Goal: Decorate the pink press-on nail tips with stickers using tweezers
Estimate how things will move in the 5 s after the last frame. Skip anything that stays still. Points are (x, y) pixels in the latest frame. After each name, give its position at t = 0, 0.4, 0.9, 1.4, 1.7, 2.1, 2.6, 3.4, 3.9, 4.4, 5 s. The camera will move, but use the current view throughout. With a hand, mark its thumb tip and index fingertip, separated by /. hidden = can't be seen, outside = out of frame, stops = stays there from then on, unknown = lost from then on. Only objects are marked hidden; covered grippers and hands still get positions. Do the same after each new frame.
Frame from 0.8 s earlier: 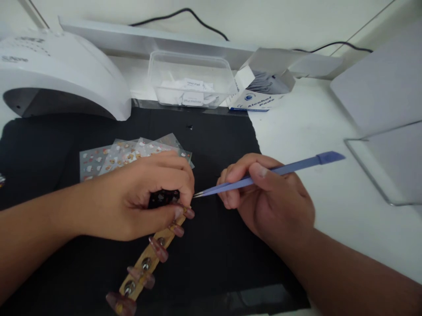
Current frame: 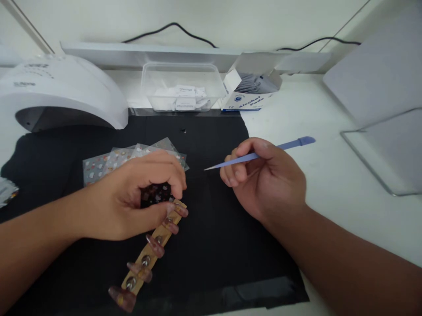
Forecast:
blue-purple tweezers: (260, 154) (262, 154) (267, 155) (289, 156) (314, 162) hidden (253, 182) (222, 192) (216, 198) (207, 202) (203, 206)
wooden stand with pink nail tips: (153, 250) (152, 251) (153, 251) (153, 256) (149, 261) (149, 261) (145, 254) (160, 245) (158, 245) (155, 248) (153, 246)
left hand: (175, 200)/(179, 209) (172, 204)/(180, 217) (173, 205)/(180, 215) (170, 196)/(170, 204) (122, 184)/(126, 203) (79, 289)/(80, 258) (123, 262)/(114, 259) (126, 235)/(121, 233) (125, 237)/(121, 235) (123, 238)/(120, 235) (123, 235)/(117, 235)
right hand: (248, 139)/(244, 154) (248, 138)/(244, 154) (251, 138)/(246, 154) (262, 137)/(250, 151) (266, 133)/(253, 141) (258, 159)/(241, 152) (228, 159)/(211, 148) (225, 179)/(209, 178) (220, 190)/(212, 193) (213, 190)/(198, 191) (212, 190)/(203, 195)

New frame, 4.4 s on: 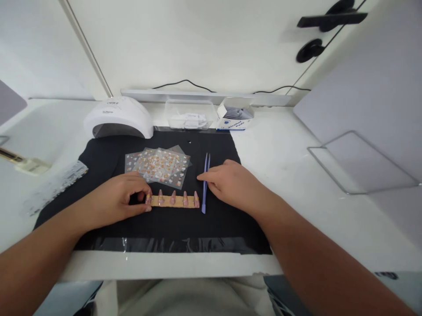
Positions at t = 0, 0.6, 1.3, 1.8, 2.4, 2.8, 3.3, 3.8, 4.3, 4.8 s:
cream nail polish bottle: (33, 166) (33, 166) (33, 166) (33, 166) (33, 166) (33, 166) (45, 159) (29, 157) (138, 141) (153, 162)
gold polish cap with brush: (9, 154) (9, 154) (9, 154) (9, 154) (9, 154) (9, 154) (22, 146) outside (129, 109) (169, 143)
left hand: (151, 203)/(147, 203) (151, 201)/(146, 202) (150, 200)/(147, 200) (145, 198)/(145, 194) (109, 164)/(94, 183) (12, 175)/outside (48, 158)/(47, 156) (41, 157)/(37, 153) (147, 149)/(142, 149) (155, 169)/(158, 166)
right hand: (210, 180)/(200, 182) (209, 179)/(203, 184) (213, 173)/(204, 177) (233, 152)/(221, 149) (232, 156)/(226, 156) (226, 156)/(220, 158) (221, 156)/(214, 155) (218, 159)/(211, 158) (222, 160)/(215, 158) (198, 172)/(195, 138)

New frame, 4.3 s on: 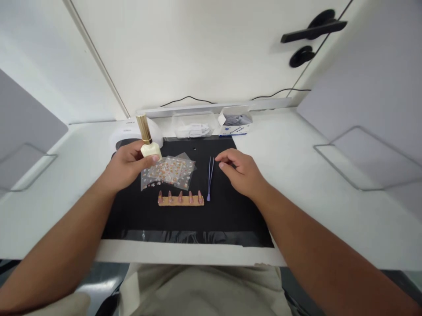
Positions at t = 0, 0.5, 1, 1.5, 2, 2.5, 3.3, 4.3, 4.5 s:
cream nail polish bottle: (151, 152) (163, 169) (161, 166) (161, 169) (159, 168) (153, 165) (148, 155) stops
gold polish cap with brush: (144, 128) (174, 152) (170, 147) (174, 147) (176, 140) (178, 137) (164, 175) stops
left hand: (157, 157)/(154, 158) (164, 173)/(167, 171) (161, 170)/(153, 175) (162, 169)/(155, 175) (161, 169)/(156, 173) (156, 168)/(153, 171) (151, 159)/(153, 159) stops
right hand: (221, 163)/(215, 162) (197, 173)/(193, 146) (163, 147)/(164, 147) (168, 147)/(168, 148) (169, 137)/(170, 140) (170, 133)/(172, 138) (158, 177)/(161, 179) stops

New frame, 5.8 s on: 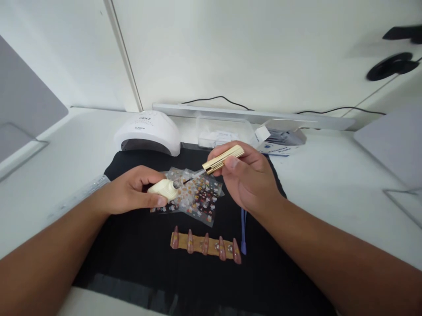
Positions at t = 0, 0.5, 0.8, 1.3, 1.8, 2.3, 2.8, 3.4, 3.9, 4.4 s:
cream nail polish bottle: (164, 190) (165, 194) (165, 197) (163, 194) (161, 187) (159, 181) stops
gold polish cap with brush: (223, 159) (208, 169) (194, 182) (200, 170) (208, 162) (183, 206) (183, 206) (184, 207) (186, 206) (187, 203)
left hand: (169, 201)/(162, 204) (171, 207)/(156, 207) (170, 209)/(153, 208) (167, 206)/(156, 207) (166, 198)/(162, 199) (163, 192)/(161, 192) stops
right hand: (223, 157)/(215, 155) (204, 170)/(200, 166) (188, 184)/(185, 181) (194, 167)/(193, 167) (205, 158)/(202, 159) (178, 207)/(175, 206) (178, 209)/(175, 212) (179, 211)/(175, 213) (181, 208)/(177, 211) (184, 205)/(179, 205)

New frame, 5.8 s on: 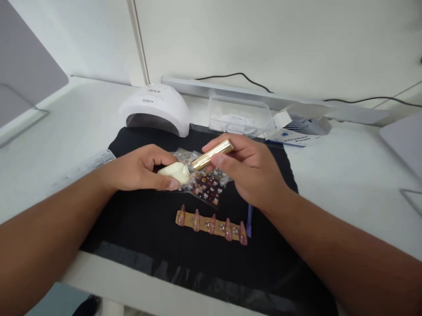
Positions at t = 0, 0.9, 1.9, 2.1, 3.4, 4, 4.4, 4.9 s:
cream nail polish bottle: (175, 173) (169, 161) (169, 160) (169, 161) (173, 170) (175, 173) (175, 173) (170, 166)
gold polish cap with brush: (212, 155) (198, 179) (201, 176) (199, 178) (239, 138) (228, 146) (214, 155) (231, 146)
left hand: (180, 187)/(168, 187) (172, 173)/(170, 174) (172, 173)/(171, 173) (172, 172)/(171, 174) (179, 183)/(170, 185) (181, 186)/(167, 186) (181, 187)/(164, 186) (174, 178)/(169, 179)
right hand: (207, 154)/(202, 152) (192, 179)/(192, 182) (195, 175)/(194, 178) (194, 176)/(193, 180) (240, 131)/(232, 135) (225, 142)/(220, 143) (210, 153)/(205, 153) (226, 140)/(221, 145)

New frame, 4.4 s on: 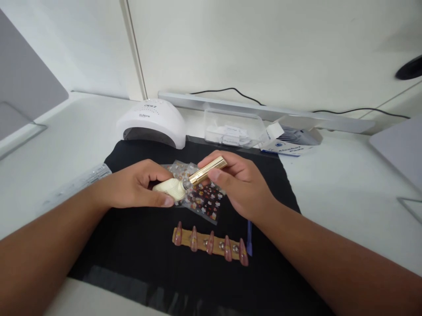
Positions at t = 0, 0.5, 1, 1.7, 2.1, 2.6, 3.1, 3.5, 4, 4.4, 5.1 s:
cream nail polish bottle: (170, 189) (164, 181) (163, 178) (163, 179) (164, 179) (164, 181) (166, 191) (168, 194) (162, 186) (163, 183) (163, 182)
gold polish cap with brush: (208, 170) (224, 162) (196, 197) (197, 192) (197, 193) (220, 178) (230, 166) (208, 181) (229, 166) (196, 208) (196, 200)
left hand: (176, 204)/(159, 203) (169, 193)/(164, 195) (168, 191)/(162, 192) (167, 190)/(162, 192) (168, 190)/(167, 192) (169, 194)/(164, 197) (173, 205)/(154, 203) (173, 209)/(153, 205) (166, 201)/(159, 201) (166, 197)/(163, 198) (167, 195)/(162, 197)
right hand: (203, 170)/(199, 169) (219, 156)/(215, 160) (189, 196)/(188, 198) (190, 190)/(191, 194) (191, 191)/(192, 193) (215, 173)/(210, 175) (229, 161)/(223, 161) (204, 180)/(199, 177) (225, 157)/(220, 163) (190, 210)/(187, 211) (189, 199)/(192, 206)

